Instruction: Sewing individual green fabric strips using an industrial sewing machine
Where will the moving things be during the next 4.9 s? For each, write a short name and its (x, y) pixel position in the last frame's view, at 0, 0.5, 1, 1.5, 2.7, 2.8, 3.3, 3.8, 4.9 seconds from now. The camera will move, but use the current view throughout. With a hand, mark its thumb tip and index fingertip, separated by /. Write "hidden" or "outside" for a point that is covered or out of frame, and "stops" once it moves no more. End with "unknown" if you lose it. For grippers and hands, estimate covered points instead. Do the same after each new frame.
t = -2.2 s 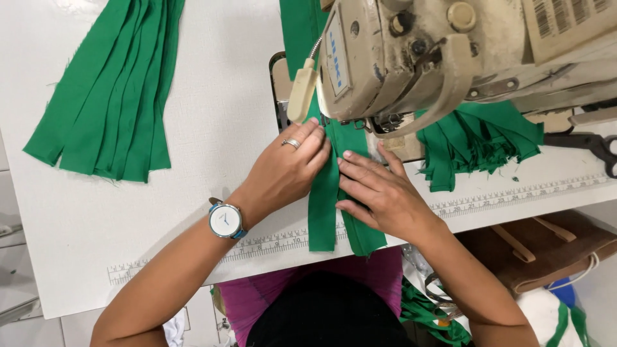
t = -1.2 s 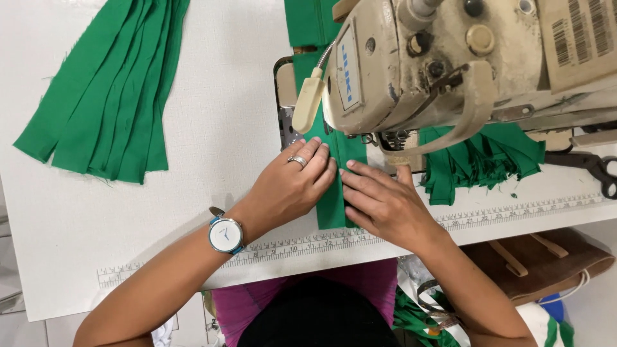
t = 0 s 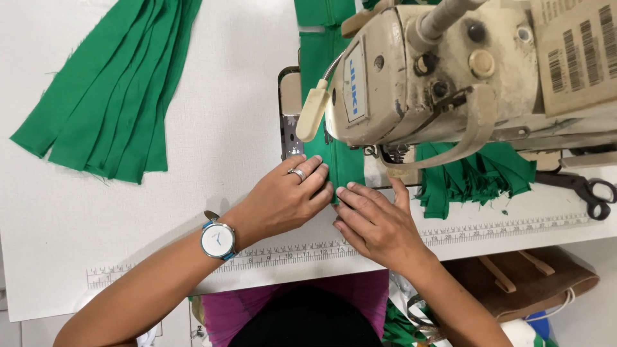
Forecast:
wide green seamed fabric panel: (322, 120) (314, 85) (315, 68) (321, 41) (310, 69) stops
left hand: (329, 192)/(333, 184) (329, 185)/(331, 166) (322, 178)/(327, 149) (319, 168)/(319, 133) (182, 227)/(173, 223) (195, 228)/(187, 223) (196, 304)/(205, 297) (201, 317)/(209, 311) (206, 307)/(215, 304)
right hand: (336, 221)/(334, 207) (335, 197)/(330, 180) (337, 180)/(325, 157) (351, 166)/(363, 138) unknown

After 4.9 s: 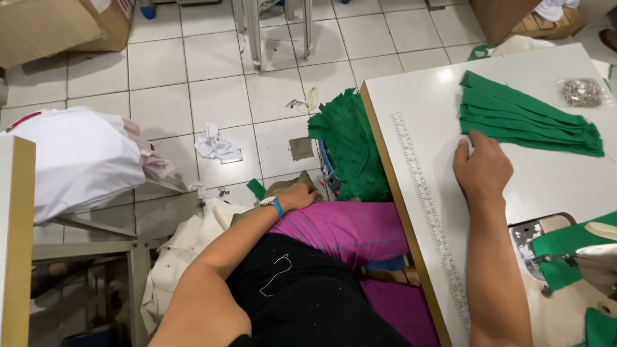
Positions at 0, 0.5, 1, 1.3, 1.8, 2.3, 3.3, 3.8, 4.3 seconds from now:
green fabric strip: hidden hidden hidden hidden hidden hidden (499, 137) (462, 120) (438, 117)
left hand: (320, 192)/(311, 200) (319, 192)/(315, 197) (321, 193)/(314, 200) (327, 194)/(318, 197) (341, 205)/(326, 201) (371, 255)/(379, 210) (439, 144)/(446, 136) (438, 86)/(440, 90) (403, 75)/(413, 60)
right hand: (466, 141)/(479, 126) (459, 142)/(474, 127) (453, 140)/(458, 136) (447, 143)/(460, 130) (461, 135)/(470, 133) (462, 131)/(471, 122) (463, 146)/(460, 129) (477, 131)/(478, 122) (459, 136)/(458, 129)

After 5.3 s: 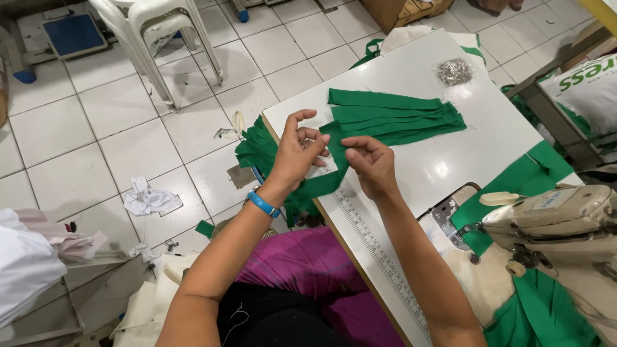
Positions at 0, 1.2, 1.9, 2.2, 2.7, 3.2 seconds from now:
green fabric strip: (337, 173) (335, 201) (335, 198) (335, 199) (336, 195) (316, 194)
left hand: (328, 137)/(316, 115) (309, 149)/(315, 142) (308, 146)/(314, 128) (308, 144)/(316, 126) (305, 139)/(312, 121) (310, 145)/(316, 137)
right hand: (347, 152)/(344, 140) (328, 170)/(339, 165) (325, 168)/(337, 146) (324, 168)/(332, 140) (331, 157)/(337, 136) (324, 166)/(323, 149)

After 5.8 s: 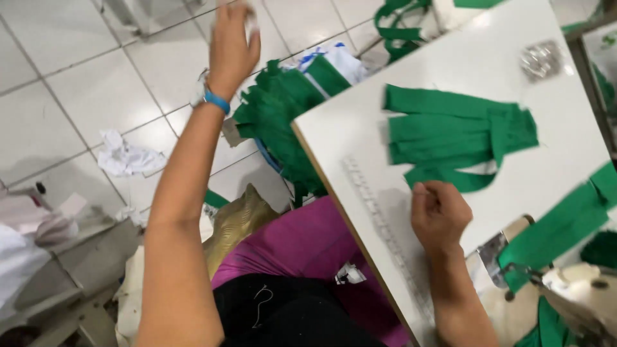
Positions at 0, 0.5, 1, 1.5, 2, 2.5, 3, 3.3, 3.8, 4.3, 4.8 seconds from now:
green fabric strip with stitched edge: hidden hidden hidden hidden (318, 106) (245, 55) (509, 307) (493, 307) (481, 298) (448, 314) (479, 310)
left hand: (249, 54)/(251, 39) (315, 138)/(300, 133) (313, 107)/(294, 110) (307, 94)/(291, 88) (307, 88)/(304, 90) (238, 63)/(240, 52) (514, 293)/(534, 287) (528, 280)/(554, 262) (479, 231)/(499, 228) (448, 304)/(469, 306) (472, 318)/(493, 305)
right hand: (420, 186)/(421, 189) (404, 176)/(405, 184) (399, 176)/(403, 183) (405, 177)/(410, 182) (418, 175)/(426, 184) (417, 171)/(420, 180) (423, 330)/(452, 275) (468, 322)/(477, 291) (476, 345)/(485, 313) (481, 277)/(503, 263) (501, 284)/(517, 275)

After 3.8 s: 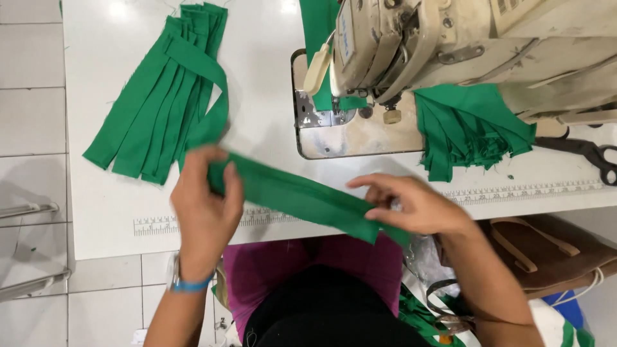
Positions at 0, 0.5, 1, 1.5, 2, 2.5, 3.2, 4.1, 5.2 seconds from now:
green fabric strip with stitched edge: (304, 198) (338, 214) (345, 192) (344, 188) (349, 185) (350, 178) stops
green fabric strip: hidden hidden hidden hidden (440, 140) (350, 211) (350, 260) (314, 167) (285, 163)
left hand: (231, 173)/(229, 158) (336, 200)/(342, 185) (350, 191)/(352, 162) (348, 175)/(348, 141) (341, 173)/(340, 164) (325, 208)/(351, 150) (340, 234)/(341, 238) (290, 140)/(298, 131) (257, 133)/(259, 131)
right hand: (366, 209)/(349, 179) (332, 150)/(326, 124) (344, 137)/(344, 117) (377, 115)/(397, 126) (438, 104)/(444, 97) (362, 173)/(353, 168) (360, 244)/(341, 245) (354, 179)/(350, 167) (316, 175)/(314, 173)

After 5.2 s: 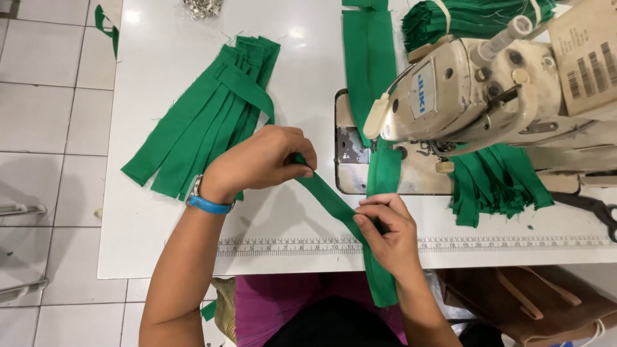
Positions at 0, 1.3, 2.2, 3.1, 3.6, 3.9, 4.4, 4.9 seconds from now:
green fabric strip: (331, 200) (362, 203) (359, 205) (324, 312) outside outside outside (387, 335)
left hand: (310, 168)/(312, 166) (376, 172)/(385, 150) (372, 168)/(374, 162) (290, 334)/(283, 325) outside outside outside (392, 326)/(403, 312)
right hand: (358, 213)/(356, 211) (364, 236)/(362, 232) (364, 237)/(366, 229) unknown

